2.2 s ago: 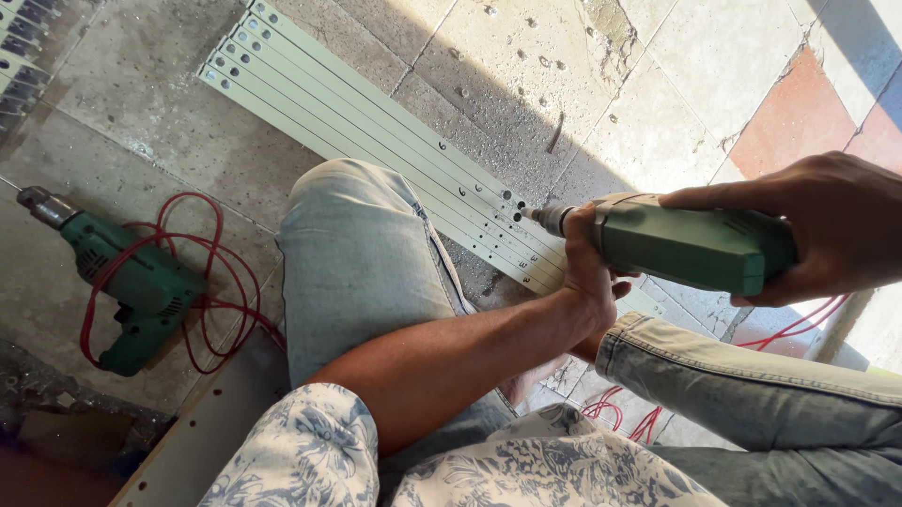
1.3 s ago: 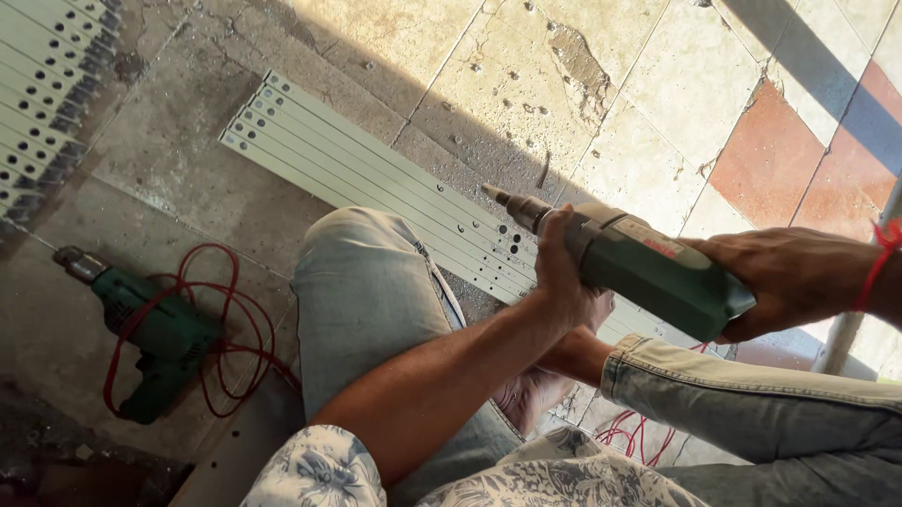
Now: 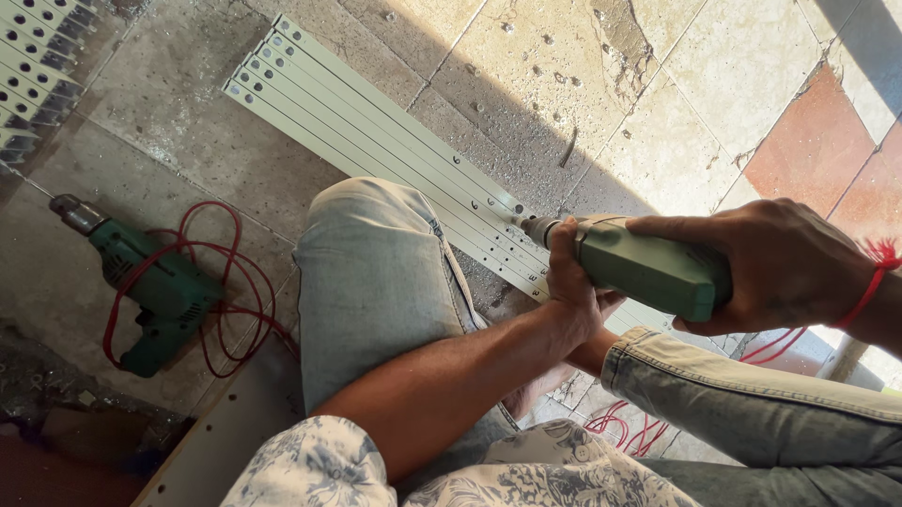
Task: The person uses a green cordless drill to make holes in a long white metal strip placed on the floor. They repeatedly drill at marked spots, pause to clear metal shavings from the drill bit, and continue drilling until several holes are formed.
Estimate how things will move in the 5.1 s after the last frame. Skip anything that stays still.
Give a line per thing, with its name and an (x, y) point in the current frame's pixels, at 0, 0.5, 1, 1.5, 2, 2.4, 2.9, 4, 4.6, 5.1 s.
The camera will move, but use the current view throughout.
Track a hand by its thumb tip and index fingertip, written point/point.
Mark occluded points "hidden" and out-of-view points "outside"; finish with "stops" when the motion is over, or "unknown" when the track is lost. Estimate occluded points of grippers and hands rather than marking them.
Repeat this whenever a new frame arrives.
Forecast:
green power drill with stepped bit: (634, 262) (650, 240) (654, 226) (632, 266) (607, 250) (627, 202) (657, 228) (655, 218) (611, 250) (647, 227)
left hand: (566, 220)/(602, 231) (579, 205)/(608, 229) (577, 196)/(613, 226) (567, 228)/(598, 236) (540, 218)/(585, 216) (557, 191)/(607, 206) (581, 199)/(613, 225) (576, 196)/(620, 221) (544, 217)/(592, 222) (574, 201)/(608, 222)
right hand: (672, 331)/(630, 224) (689, 302)/(648, 202) (702, 282)/(649, 188) (679, 335)/(629, 229) (642, 312)/(588, 216) (683, 259)/(630, 167) (700, 290)/(668, 192) (701, 277)/(654, 179) (657, 314)/(606, 218) (691, 290)/(644, 189)

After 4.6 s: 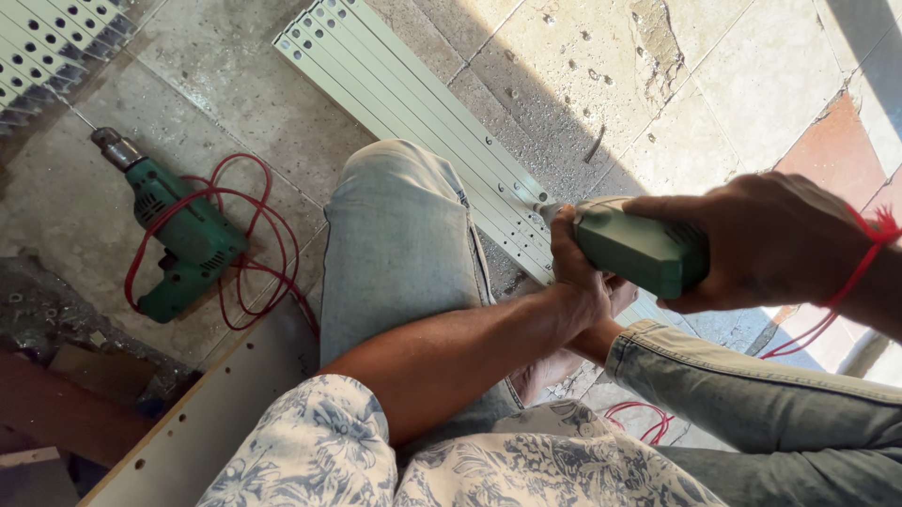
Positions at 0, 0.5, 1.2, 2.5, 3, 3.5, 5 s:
green power drill with stepped bit: (629, 245) (665, 227) (677, 249) (663, 275) (655, 274) (658, 271) (653, 263)
left hand: (563, 210)/(608, 221) (593, 198)/(624, 223) (601, 208)/(636, 226) (598, 234)/(631, 265) (588, 235)/(618, 252) (591, 230)/(621, 251) (583, 225)/(618, 244)
right hand: (674, 305)/(630, 210) (706, 288)/(668, 188) (723, 320)/(680, 213) (702, 343)/(665, 239) (695, 341)/(656, 238) (701, 333)/(659, 231) (696, 323)/(655, 224)

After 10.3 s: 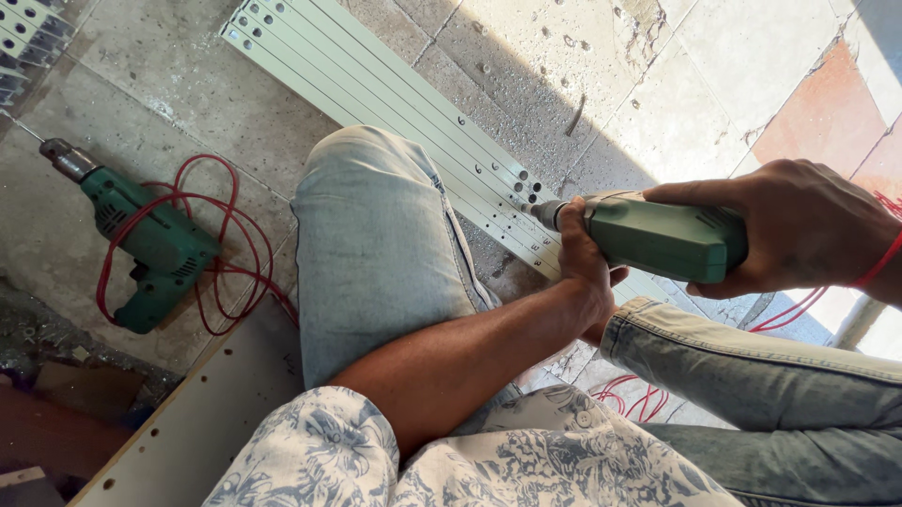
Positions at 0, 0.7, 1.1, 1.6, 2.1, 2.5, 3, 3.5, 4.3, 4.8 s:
green power drill with stepped bit: (647, 237) (647, 233) (684, 230) (632, 245) (600, 242) (583, 240) (585, 244) stops
left hand: (575, 202)/(605, 217) (570, 198)/(607, 216) (607, 192)/(634, 207) (654, 228)/(654, 205) (623, 257)/(631, 233) (618, 234)/(616, 215) (618, 238)/(620, 217) (627, 245)/(626, 224) stops
right hand: (692, 294)/(646, 196) (689, 290)/(642, 193) (785, 305)/(718, 211) (699, 269)/(671, 212) (759, 159)/(757, 113) (751, 167)/(755, 149) (739, 171)/(743, 154) (700, 199)/(685, 182) (692, 206)/(681, 193) (744, 165)/(750, 147)

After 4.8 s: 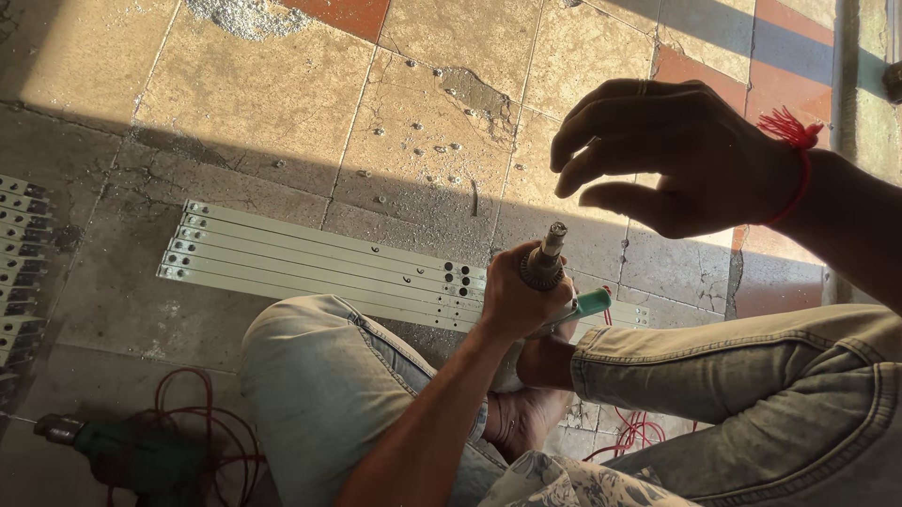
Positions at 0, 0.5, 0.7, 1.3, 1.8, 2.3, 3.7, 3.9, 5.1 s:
green power drill with stepped bit: (538, 301) (539, 301) (539, 301) (568, 269) (581, 269) (575, 262) (572, 252) (575, 257) (608, 275)
left hand: (570, 284)/(560, 268) (570, 284)/(561, 264) (571, 283)/(561, 269) (484, 223)/(503, 220) (511, 255)/(548, 256) (501, 256)/(546, 255) (503, 252)/(543, 248) (504, 255)/(542, 254) (532, 266)/(567, 265)
right hand: (577, 203)/(573, 190) (562, 224)/(549, 203) (647, 92)/(655, 52) (672, 324)/(546, 239) (646, 313)/(555, 238) (619, 314)/(552, 234) (621, 299)/(551, 221) (632, 303)/(563, 226) (691, 311)/(578, 252)

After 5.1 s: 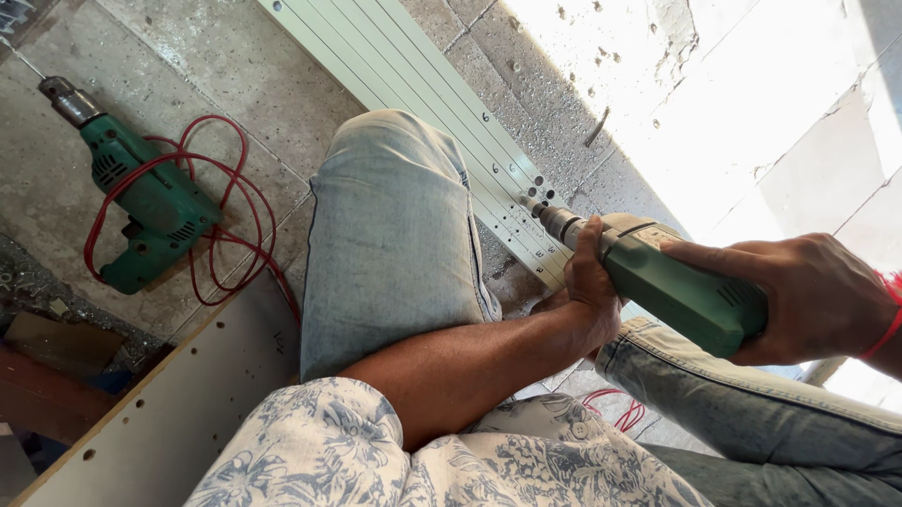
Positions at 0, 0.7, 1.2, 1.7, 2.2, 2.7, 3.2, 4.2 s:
green power drill with stepped bit: (658, 276) (654, 276) (650, 273) (647, 272) (644, 270) (643, 265) (642, 266) (609, 264)
left hand: (591, 225)/(613, 242) (587, 224)/(612, 243) (583, 225)/(598, 245) (580, 224)/(596, 243) (580, 223)/(602, 239) (574, 220)/(600, 237) (573, 213)/(599, 226) (626, 270)/(640, 244)
right hand: (719, 351)/(656, 241) (718, 352)/(648, 245) (717, 348)/(647, 242) (713, 347)/(642, 239) (711, 346)/(640, 238) (713, 346)/(642, 234) (702, 340)/(641, 231) (687, 260)/(677, 206)

